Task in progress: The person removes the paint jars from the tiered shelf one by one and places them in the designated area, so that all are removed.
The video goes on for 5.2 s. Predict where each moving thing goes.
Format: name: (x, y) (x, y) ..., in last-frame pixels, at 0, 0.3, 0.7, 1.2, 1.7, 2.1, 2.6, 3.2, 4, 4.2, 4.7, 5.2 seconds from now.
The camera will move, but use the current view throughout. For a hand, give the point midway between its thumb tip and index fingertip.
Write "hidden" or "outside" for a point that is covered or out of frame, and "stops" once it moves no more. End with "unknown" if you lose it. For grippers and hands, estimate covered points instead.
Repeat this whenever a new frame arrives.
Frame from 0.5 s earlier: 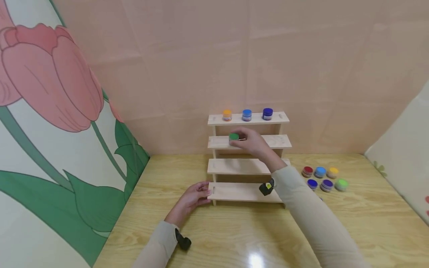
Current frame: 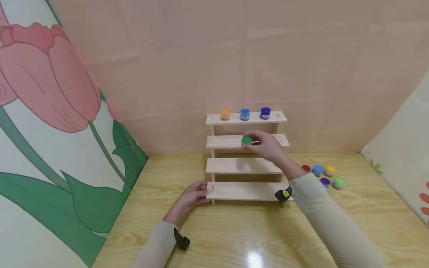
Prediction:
paint jar with dark green lid: (247, 142) (258, 146) (270, 152) (289, 160) (308, 168) (318, 175) (326, 185) (334, 193) (334, 200) stops
right hand: (251, 142) (262, 145) (273, 151) (292, 158) (312, 166) (322, 174) (331, 183) (339, 191) (338, 197) (338, 197) (337, 197) (340, 181)

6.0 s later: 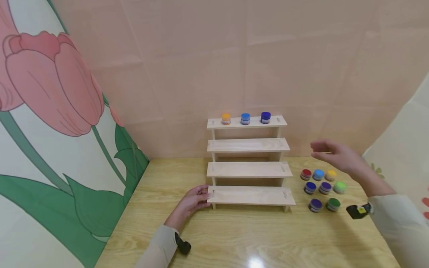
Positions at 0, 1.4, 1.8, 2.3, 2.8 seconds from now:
right hand: (319, 149) (284, 116) (278, 113) (274, 113) (272, 115)

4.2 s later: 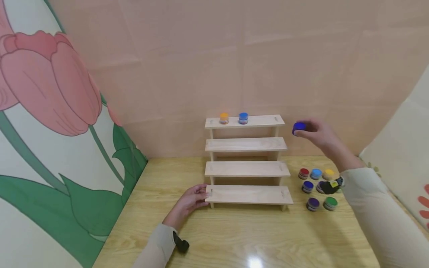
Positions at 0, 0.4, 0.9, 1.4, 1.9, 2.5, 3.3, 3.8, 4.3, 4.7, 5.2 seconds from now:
paint jar with dark blue lid: (299, 129) (310, 141) (326, 156) (338, 173) (347, 185) (350, 195) (347, 199) stops
right hand: (303, 126) (315, 138) (331, 154) (344, 170) (353, 183) (357, 193) (355, 195) (356, 188) (339, 163) (324, 146) (306, 132)

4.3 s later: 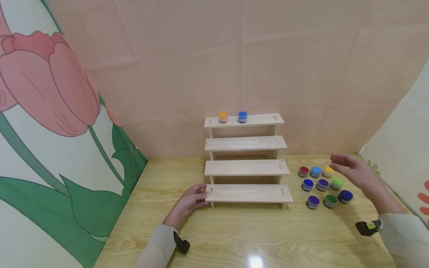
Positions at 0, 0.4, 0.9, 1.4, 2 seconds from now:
right hand: (339, 161) (323, 145) (306, 131) (290, 126) (273, 118)

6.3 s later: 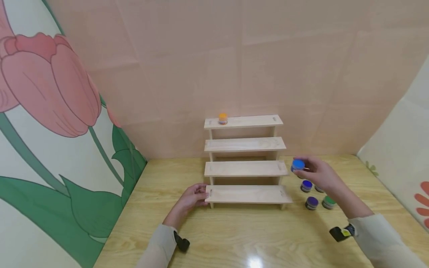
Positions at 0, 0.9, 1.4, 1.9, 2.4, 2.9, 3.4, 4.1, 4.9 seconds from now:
paint jar with light blue lid: (298, 166) (317, 197) (320, 210) (320, 218) (319, 221) stops
right hand: (303, 164) (322, 196) (324, 209) (324, 217) (324, 219) (324, 223) (324, 213) (304, 181) (281, 152)

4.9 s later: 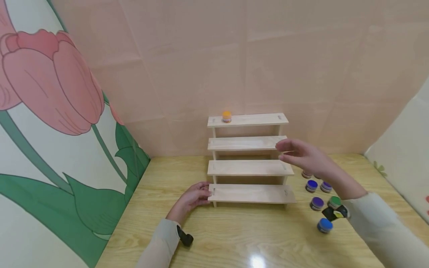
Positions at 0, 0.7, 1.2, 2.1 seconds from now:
right hand: (286, 152) (264, 132) (252, 124) (244, 115)

